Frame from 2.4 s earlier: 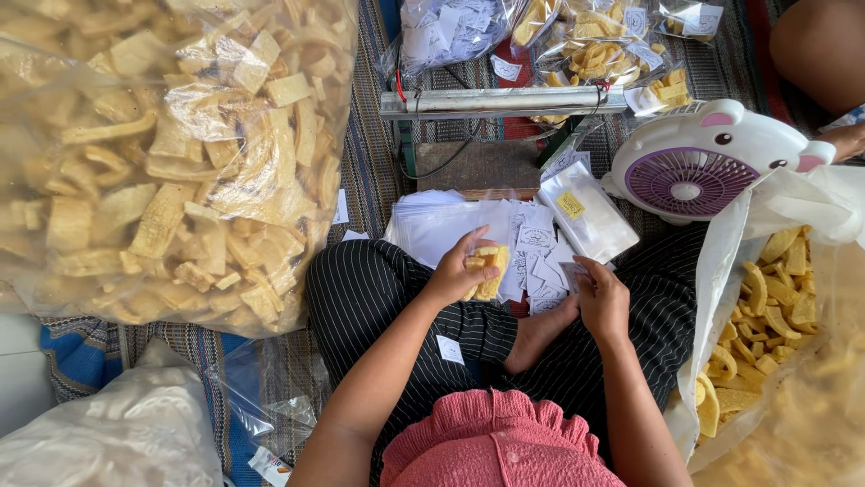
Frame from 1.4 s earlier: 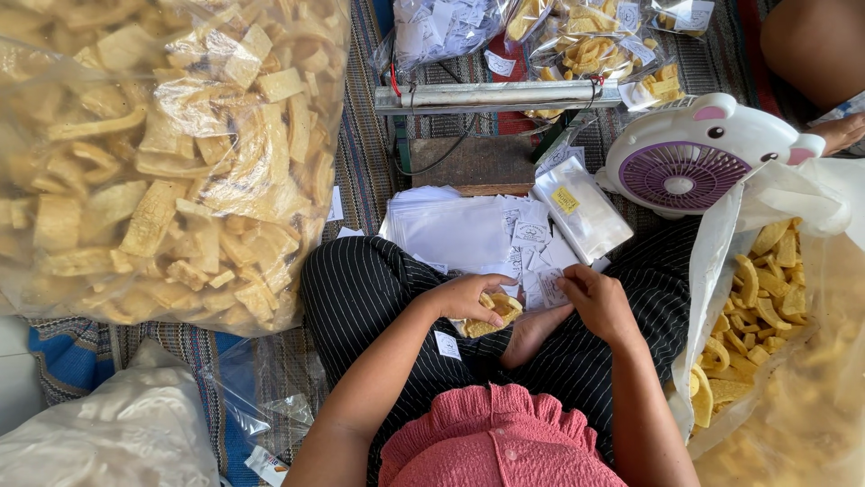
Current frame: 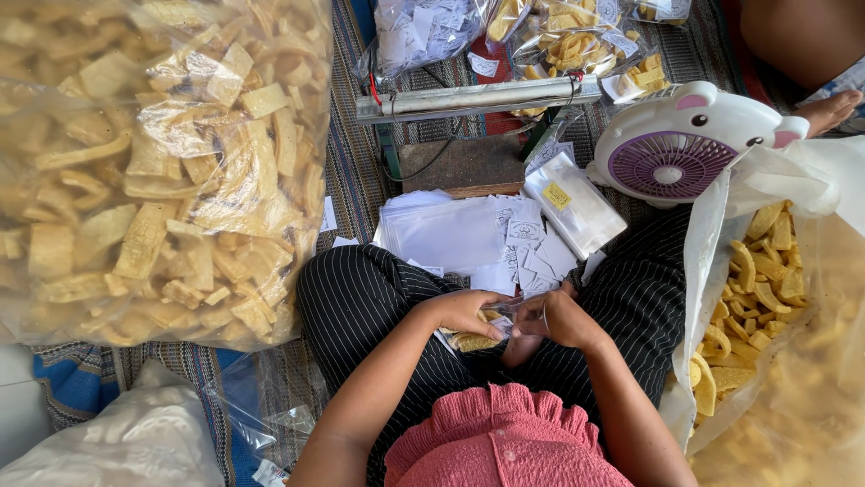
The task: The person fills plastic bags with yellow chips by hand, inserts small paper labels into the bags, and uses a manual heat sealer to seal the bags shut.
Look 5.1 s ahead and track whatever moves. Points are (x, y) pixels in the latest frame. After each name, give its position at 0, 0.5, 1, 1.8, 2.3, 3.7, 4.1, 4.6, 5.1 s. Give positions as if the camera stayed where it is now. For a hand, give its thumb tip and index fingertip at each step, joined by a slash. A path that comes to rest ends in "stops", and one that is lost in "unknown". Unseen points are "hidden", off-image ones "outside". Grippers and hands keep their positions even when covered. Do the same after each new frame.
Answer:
small clear bag of chips: (478, 333) (477, 330) (474, 333) (474, 333) (496, 297) (494, 206) (512, 245) (495, 240) (486, 221)
left hand: (504, 342)/(513, 304) (507, 332)/(508, 300) (509, 336)/(511, 305) (514, 324)/(518, 301) (504, 320)/(516, 261) (484, 231)/(474, 210) (511, 277)/(504, 285) (467, 224)/(479, 221) (461, 220)/(463, 216)
right hand: (513, 335)/(513, 332) (519, 330)/(516, 328) (517, 329)/(502, 339) (510, 334)/(495, 321) (550, 278)/(544, 281) (558, 217)/(554, 224) (560, 284)/(566, 287) (543, 216)/(527, 219) (515, 216)/(516, 214)

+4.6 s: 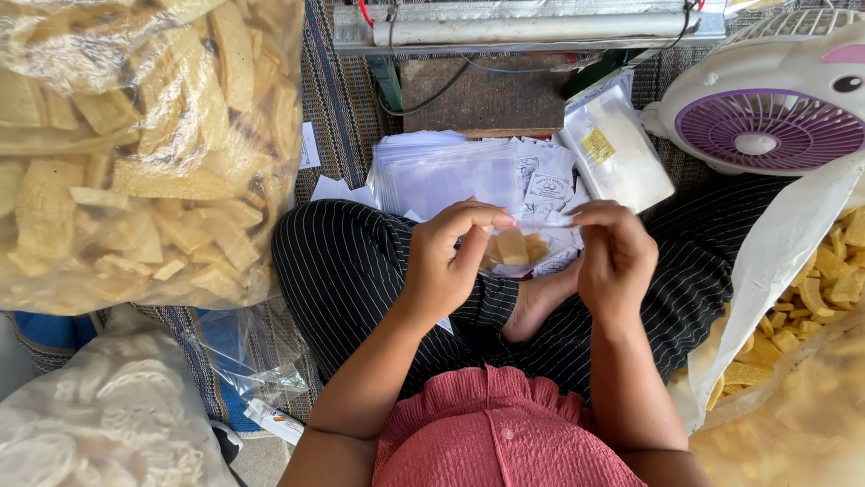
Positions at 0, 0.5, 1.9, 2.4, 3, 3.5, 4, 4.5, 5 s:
small clear bag of chips: (523, 243) (514, 208) (471, 143) (471, 143) (475, 144) (479, 145) (476, 150) (505, 282) (526, 321)
left hand: (490, 221)/(506, 221) (480, 203)/(484, 203) (414, 62)/(413, 64) (415, 61)/(414, 64) (415, 67)/(414, 69) (417, 76)/(413, 78) (413, 84)/(409, 91) (529, 262)/(527, 267) (542, 323)/(533, 321)
right hand: (592, 212)/(571, 217) (553, 203)/(555, 199) (536, 59)/(537, 67) (538, 60)/(537, 67) (538, 58)/(537, 67) (535, 60)/(535, 69) (537, 75)/(533, 82) (539, 266)/(534, 262) (546, 316)/(545, 311)

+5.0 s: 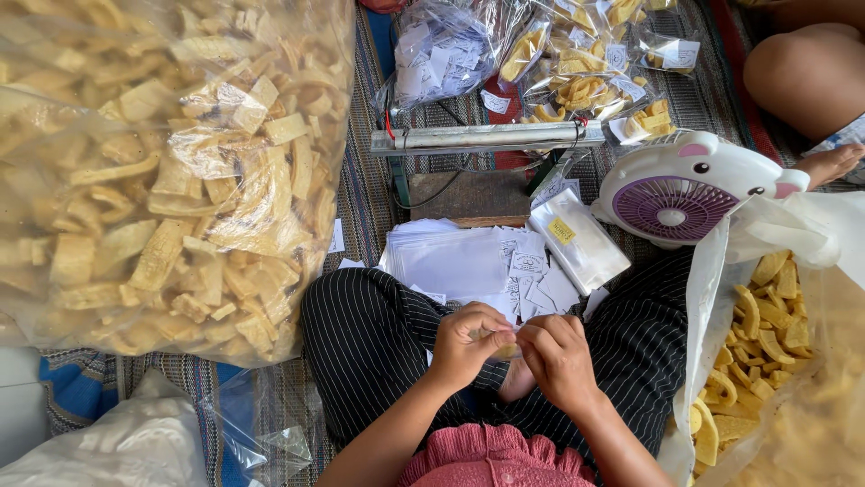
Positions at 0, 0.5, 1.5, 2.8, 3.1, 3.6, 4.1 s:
small clear bag of chips: (506, 341) (447, 314) (757, 80) hidden hidden hidden hidden
small clear plastic bag: hidden hidden hidden hidden (488, 298) (496, 315) (495, 317)
left hand: (517, 338)/(509, 337) (424, 313)/(422, 313) (518, 344)/(495, 291) (489, 284)/(485, 285) (480, 283)/(469, 280) (448, 398)/(462, 365) (346, 376)/(312, 363)
right hand: (522, 338)/(521, 335) (593, 316)/(594, 304) (678, 171)/(788, 114) (513, 321)/(513, 293) (507, 320)/(505, 293) (515, 312)/(517, 309) (514, 309)/(516, 305)

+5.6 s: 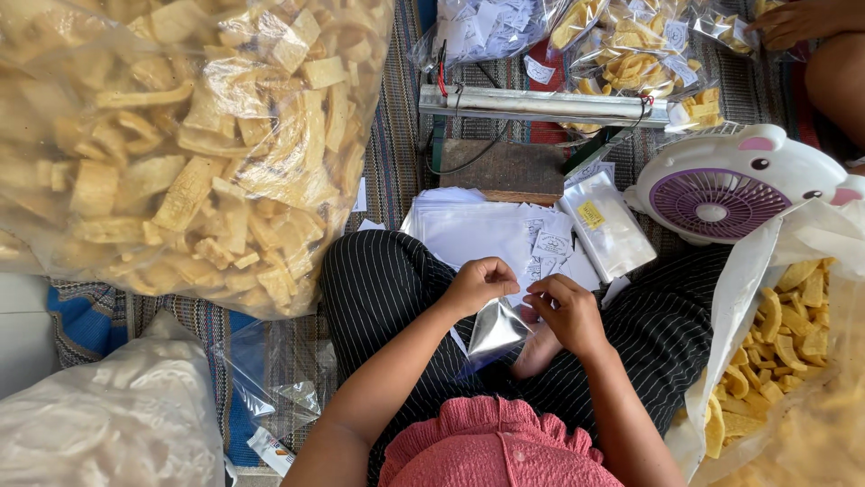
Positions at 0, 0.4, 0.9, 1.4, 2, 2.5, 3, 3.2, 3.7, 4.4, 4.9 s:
small clear plastic bag: (495, 333) (515, 354) (518, 350) (499, 312) (507, 301) (513, 291) (516, 289) (520, 288) (518, 284) (525, 284) (527, 285)
left hand: (523, 288)/(518, 278) (532, 327)/(529, 311) (518, 286)/(515, 287) (493, 251)/(490, 256) (512, 277)/(506, 275) (513, 274)/(507, 274) (515, 280)/(508, 277) (511, 280)/(505, 280) (507, 280)/(502, 280) (512, 280)/(506, 280) (516, 282)/(509, 281)
right hand: (531, 296)/(530, 293) (533, 318)/(534, 318) (527, 332)/(554, 264) (540, 318)/(554, 269) outside (793, 321)/(814, 308) (780, 277)/(798, 281) (780, 240)/(804, 240) (798, 242)/(832, 243) (804, 242)/(829, 240) (800, 253)/(819, 248)

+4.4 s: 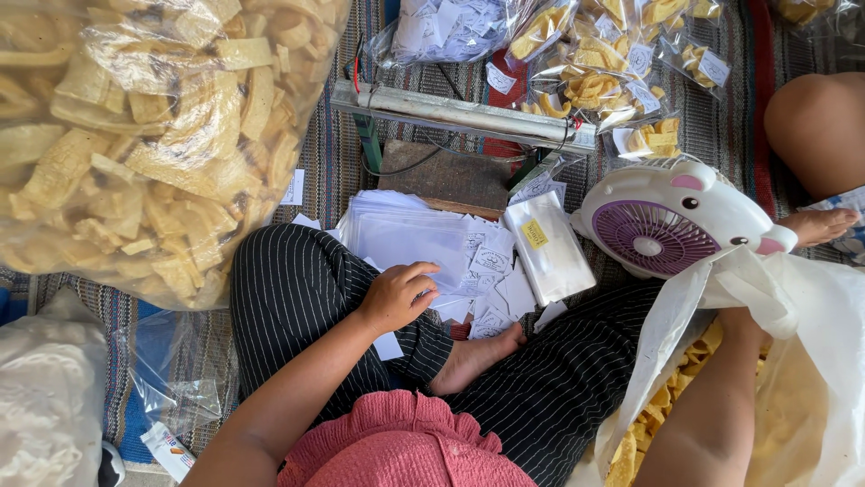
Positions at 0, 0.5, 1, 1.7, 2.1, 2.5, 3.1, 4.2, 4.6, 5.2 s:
yellow chip pieces: hidden hidden hidden hidden hidden (738, 369) (792, 443) (447, 316) (467, 311) (453, 297)
left hand: (435, 292)/(429, 291) (438, 295)/(432, 293) (437, 297)/(434, 297) (438, 301)/(435, 300) (438, 301)/(435, 301) (439, 299)/(434, 299) (443, 301)/(438, 299) (440, 317)/(436, 315) stops
right hand: (734, 284)/(759, 284) (729, 294)/(749, 291) (730, 311)/(742, 309) (702, 335)/(709, 324) (697, 351)/(703, 333) (731, 374)/(736, 356) (782, 450)/(806, 447) (462, 344)/(458, 337) (469, 318)/(472, 294) (495, 319)/(503, 289)

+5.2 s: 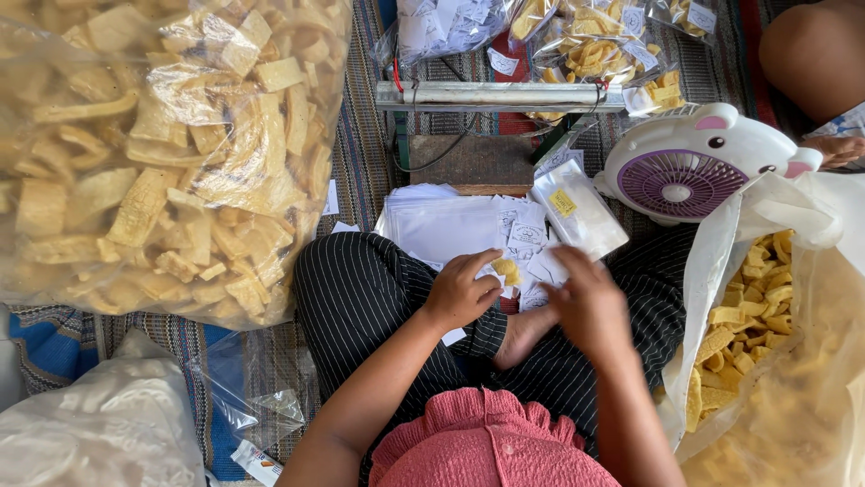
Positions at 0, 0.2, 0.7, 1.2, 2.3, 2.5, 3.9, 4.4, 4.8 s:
small clear plastic bag: (506, 272) (493, 255) (488, 254) (489, 256) (484, 245) (498, 236) (525, 299) (547, 352) (560, 395)
yellow chip pieces: (506, 271) (493, 249) (488, 255) (489, 257) (481, 238) (494, 227) (526, 317) (537, 374) (536, 403)
long yellow chip: hidden hidden hidden (715, 354) (839, 340) (774, 290) (516, 290) (517, 364) (528, 383)
left hand: (500, 286)/(493, 286) (491, 270)/(485, 267) (480, 258)/(474, 259) (480, 259)/(474, 259) (485, 254)/(476, 251) (504, 250)/(499, 248) (499, 316)/(512, 277) (503, 396)/(526, 346) (517, 402)/(538, 373)
right hand: (555, 280)/(559, 251) (780, 278)/(758, 267) (703, 334)/(718, 312) (705, 360)/(707, 345) (847, 354)/(855, 361) (804, 311)/(842, 317) (555, 256)/(547, 253) (642, 327)/(592, 320) (736, 330)/(746, 317)

